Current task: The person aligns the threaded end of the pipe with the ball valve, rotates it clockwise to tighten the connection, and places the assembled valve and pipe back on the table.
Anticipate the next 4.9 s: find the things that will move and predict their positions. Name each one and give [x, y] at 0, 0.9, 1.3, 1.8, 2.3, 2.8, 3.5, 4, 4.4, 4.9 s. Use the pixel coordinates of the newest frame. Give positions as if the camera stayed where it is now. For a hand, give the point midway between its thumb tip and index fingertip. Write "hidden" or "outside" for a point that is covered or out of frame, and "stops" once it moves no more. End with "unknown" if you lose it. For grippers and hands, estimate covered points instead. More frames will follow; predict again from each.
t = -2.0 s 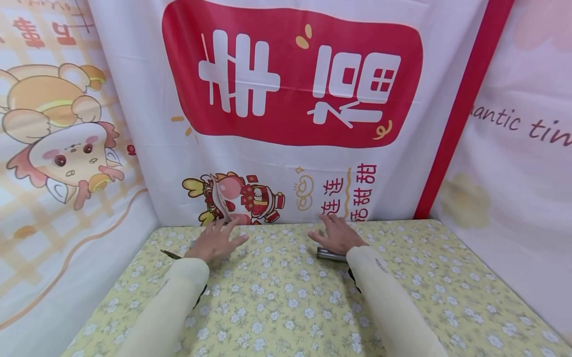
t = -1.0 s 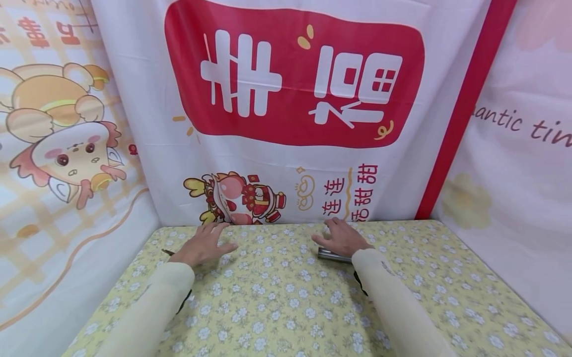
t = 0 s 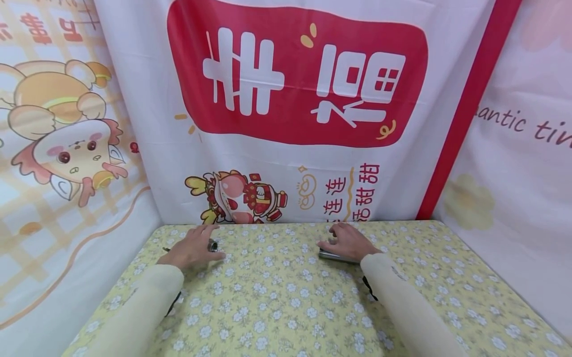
left hand: [218, 240] [208, 245] [205, 246] [204, 247] [203, 248] [202, 248] [204, 244] [205, 244] [207, 246] [210, 245]
right hand: [320, 239] [324, 246] [326, 252] [327, 256] [331, 261] [332, 262] [334, 258] stops

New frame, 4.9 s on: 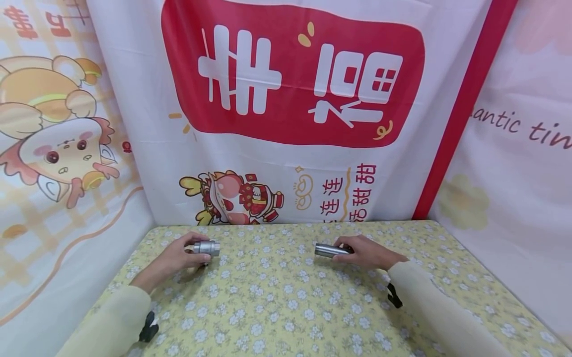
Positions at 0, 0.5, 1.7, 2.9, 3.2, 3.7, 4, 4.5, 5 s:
steel ball valve with brown lever handle: [206, 249] [211, 251] [226, 253] [244, 259] [246, 259] [246, 260] [247, 261] [249, 262] [251, 266]
threaded steel pipe: [336, 252] [337, 254] [330, 246] [327, 245] [328, 244] [327, 244] [325, 245] [322, 251] [319, 256]
left hand: [206, 247] [211, 247] [227, 250] [244, 253] [247, 253] [246, 254] [247, 255] [248, 257] [251, 259]
right hand: [329, 257] [329, 255] [324, 246] [325, 243] [325, 243] [325, 242] [325, 243] [321, 247] [318, 251]

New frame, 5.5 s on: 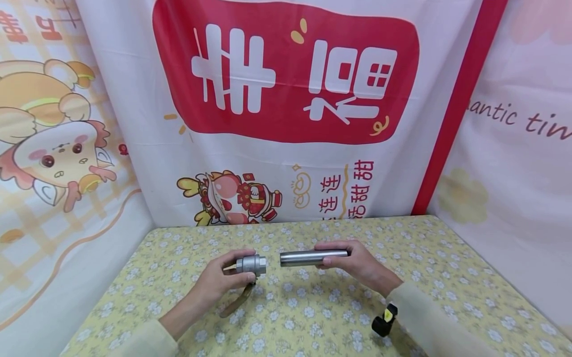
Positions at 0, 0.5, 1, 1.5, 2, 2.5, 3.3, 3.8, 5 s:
threaded steel pipe: [315, 258] [311, 260] [310, 261] [307, 263] [306, 264] stops
right hand: [314, 252] [311, 255] [310, 257] [308, 257] [306, 258] stops

